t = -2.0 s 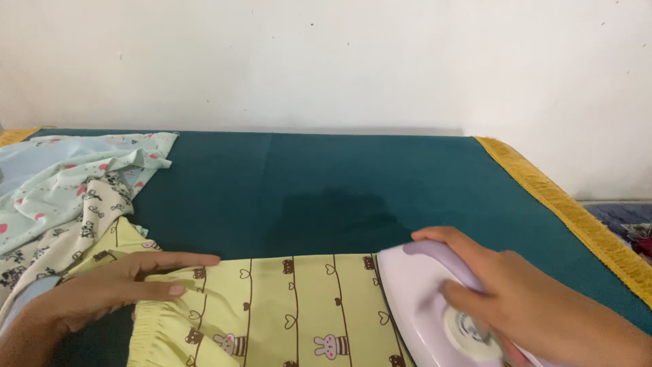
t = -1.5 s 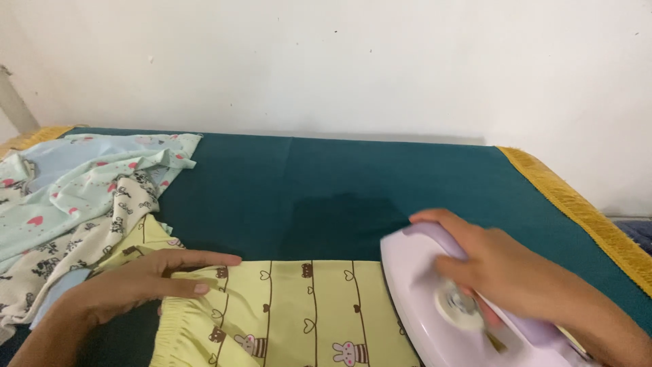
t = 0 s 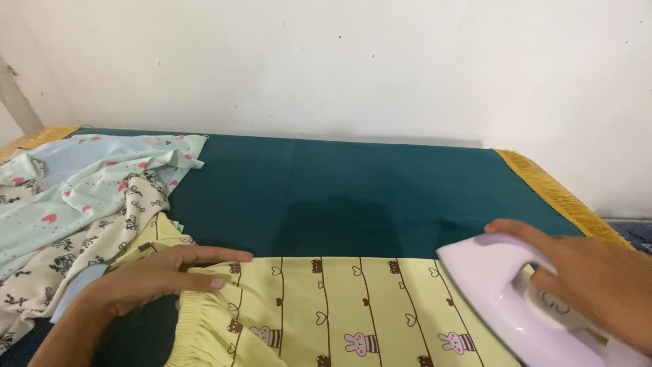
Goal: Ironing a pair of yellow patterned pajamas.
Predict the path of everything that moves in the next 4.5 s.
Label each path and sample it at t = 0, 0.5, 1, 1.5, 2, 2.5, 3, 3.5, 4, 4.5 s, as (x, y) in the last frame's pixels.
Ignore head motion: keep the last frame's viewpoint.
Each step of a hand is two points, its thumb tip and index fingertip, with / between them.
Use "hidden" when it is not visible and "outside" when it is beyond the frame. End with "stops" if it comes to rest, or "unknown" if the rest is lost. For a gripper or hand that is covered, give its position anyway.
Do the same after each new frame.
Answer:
lilac and white clothes iron: (530, 306) (561, 293) (529, 308) (493, 336) (437, 343) (383, 340) (343, 327) (319, 322) (303, 307) (315, 303)
yellow patterned pajama pants: (336, 316) (337, 314) (337, 309) (333, 316) (325, 318) (307, 310) (266, 292) (236, 346) (206, 326) (217, 343)
left hand: (235, 272)/(247, 258) (232, 277)/(245, 261) (233, 273)/(246, 259) (227, 276)/(246, 256) (220, 286)/(231, 255) (205, 290)/(216, 234) (200, 298)/(238, 243) (209, 287)/(238, 238) (196, 260)/(213, 242) (187, 274)/(207, 246)
right hand: (523, 283)/(498, 232) (550, 252)/(572, 229) (524, 282)/(524, 265) (468, 305)/(492, 317) (391, 343)/(417, 337) (342, 327)/(368, 314) (288, 283)/(337, 293) (262, 261)/(322, 290) (283, 274)/(313, 278) (295, 293)/(290, 268)

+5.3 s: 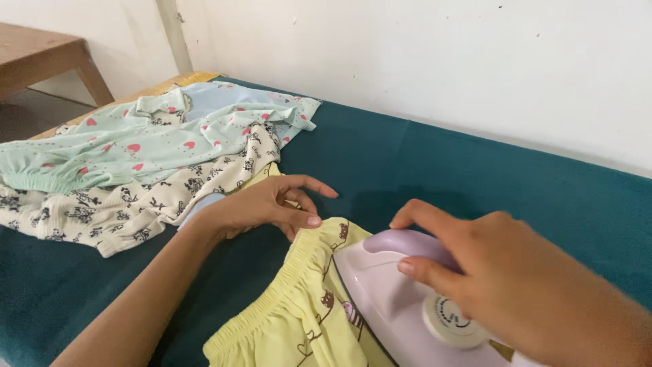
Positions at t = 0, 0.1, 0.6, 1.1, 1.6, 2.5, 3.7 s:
lilac and white clothes iron: (428, 311) (428, 305) (481, 325) (466, 323) (432, 307) (465, 315) (477, 316)
yellow patterned pajama pants: (331, 321) (330, 319) (347, 315) (344, 320) (335, 321) (350, 325) (365, 319)
left hand: (316, 224)/(331, 201) (316, 224)/(332, 202) (323, 213)/(335, 208) (323, 225)/(336, 224) (325, 232)/(338, 222) (323, 211)/(333, 212) (327, 224)/(336, 214)
right hand: (402, 271)/(400, 249) (400, 267)/(399, 242) (460, 301)/(442, 263) (446, 296)/(433, 261) (402, 261)/(404, 234) (426, 281)/(414, 244) (445, 261)/(490, 259)

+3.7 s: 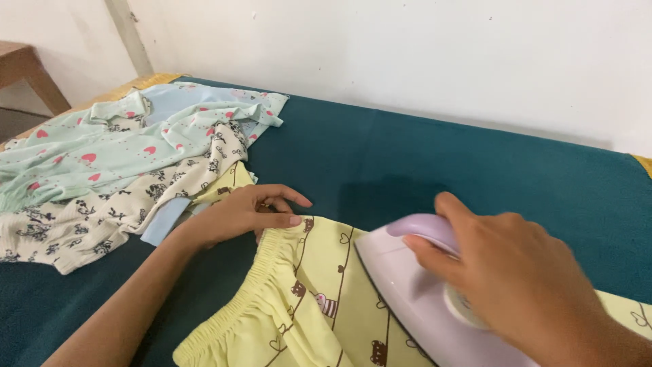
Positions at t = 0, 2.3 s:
lilac and white clothes iron: (443, 296) (580, 362)
yellow patterned pajama pants: (341, 311) (387, 312)
right hand: (411, 245)/(453, 240) (626, 339)/(651, 336)

